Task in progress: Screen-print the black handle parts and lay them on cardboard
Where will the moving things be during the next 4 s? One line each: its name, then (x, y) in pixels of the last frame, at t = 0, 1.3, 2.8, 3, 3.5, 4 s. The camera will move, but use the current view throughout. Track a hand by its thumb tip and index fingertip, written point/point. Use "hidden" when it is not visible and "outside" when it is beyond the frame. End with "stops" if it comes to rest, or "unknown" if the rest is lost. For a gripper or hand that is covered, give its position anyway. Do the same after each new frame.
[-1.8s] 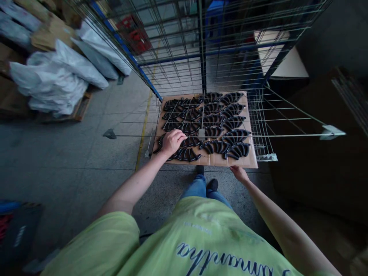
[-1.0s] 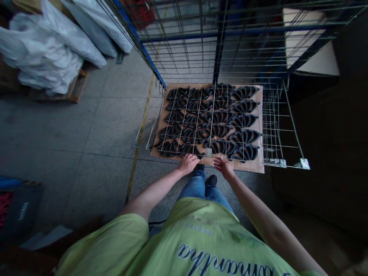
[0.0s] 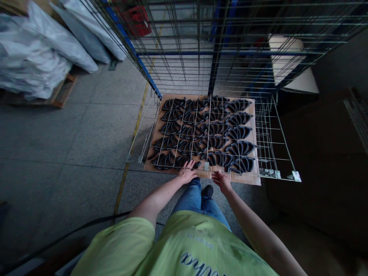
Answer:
wire rack shelf: (210, 132) (221, 134) stops
taped cardboard sheet: (319, 172) (319, 172) (337, 197) (356, 212) outside hidden
left hand: (197, 176)/(199, 170) (210, 152)/(205, 155) unknown
right hand: (219, 170)/(214, 173) (324, 206)/(317, 204) outside outside unknown

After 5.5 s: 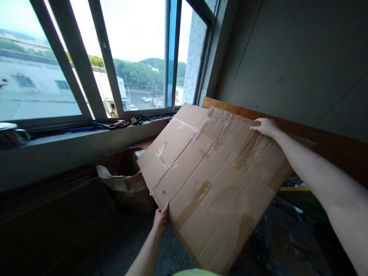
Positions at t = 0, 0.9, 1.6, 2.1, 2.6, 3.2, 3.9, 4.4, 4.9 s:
taped cardboard sheet: (210, 180) (190, 178) (195, 174) (318, 185) stops
left hand: (168, 203)/(166, 208) (175, 199)/(170, 199) (189, 215)/(179, 226) (246, 234)/(236, 242) outside outside/(358, 269) (337, 225)/(323, 217) (350, 237)/(332, 235) outside/(352, 246)
right hand: (250, 128)/(253, 123) (227, 236)/(226, 229) (235, 259)/(235, 250) outside outside outside (345, 223)/(341, 219) (354, 236)/(349, 237) outside

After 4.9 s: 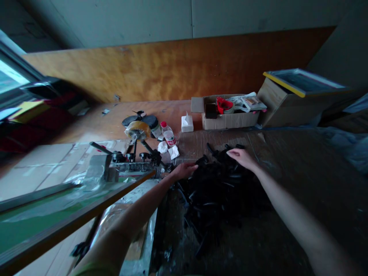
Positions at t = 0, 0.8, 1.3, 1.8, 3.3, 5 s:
yellow-edged printing screen frame: (60, 209) (60, 209) (60, 209) (60, 209) (60, 209) (65, 196)
pile of black handles: (221, 192) (218, 197) (225, 204) (216, 212) outside outside
left hand: (197, 167)/(197, 168) (208, 172)/(205, 173) (201, 188)/(201, 180) (175, 223)/(177, 213) (37, 219)/(63, 207) outside/(3, 212)
right hand: (227, 154)/(226, 154) (221, 166)/(217, 158) (252, 171)/(248, 167) (238, 188)/(238, 188) (123, 225)/(117, 220) (109, 244)/(110, 227)

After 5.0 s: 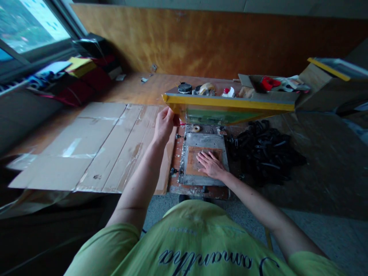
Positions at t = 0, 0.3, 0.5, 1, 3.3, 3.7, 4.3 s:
yellow-edged printing screen frame: (224, 110) (210, 155) (204, 158) (204, 157) (223, 108) (211, 152) (204, 157)
ink-covered squeegee: (209, 108) (209, 108) (209, 108) (208, 158) hidden (207, 127) (206, 160)
left hand: (174, 104)/(177, 118) (181, 143)/(184, 144) (185, 158)/(181, 149) (185, 158)/(182, 152) (166, 117)/(174, 119) (177, 139)/(183, 143) (184, 161)/(181, 153)

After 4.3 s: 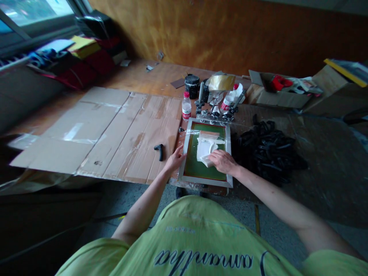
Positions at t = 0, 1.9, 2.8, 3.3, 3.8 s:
yellow-edged printing screen frame: (206, 153) (235, 102) (215, 146) (206, 153) (205, 153)
ink-covered squeegee: (209, 156) hidden (217, 119) (211, 145) (210, 156)
right hand: (213, 160)/(210, 161) (232, 152)/(235, 152) unknown

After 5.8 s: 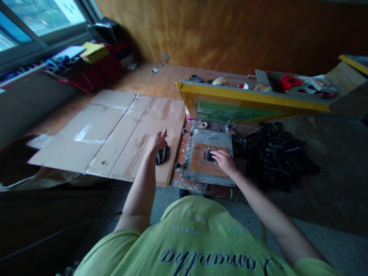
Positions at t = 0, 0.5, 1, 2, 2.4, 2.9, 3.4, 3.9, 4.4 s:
yellow-edged printing screen frame: (239, 104) (218, 151) (210, 154) (235, 122) (241, 104) (241, 104) (241, 104) (241, 104) (214, 155)
ink-covered squeegee: hidden (218, 124) (212, 151) (220, 106) stops
black handle part: (211, 156) hidden hidden (213, 157) (209, 152) (172, 156) (144, 160) stops
black handle part: hidden hidden hidden hidden hidden hidden (241, 149) (213, 156) hidden
right hand: (214, 156)/(211, 154) (240, 142)/(237, 140) (213, 155)/(212, 156) (238, 135)/(238, 137) (212, 155)/(214, 157) (241, 151)/(238, 149) (242, 157)/(244, 148) (217, 156)/(214, 153) unknown

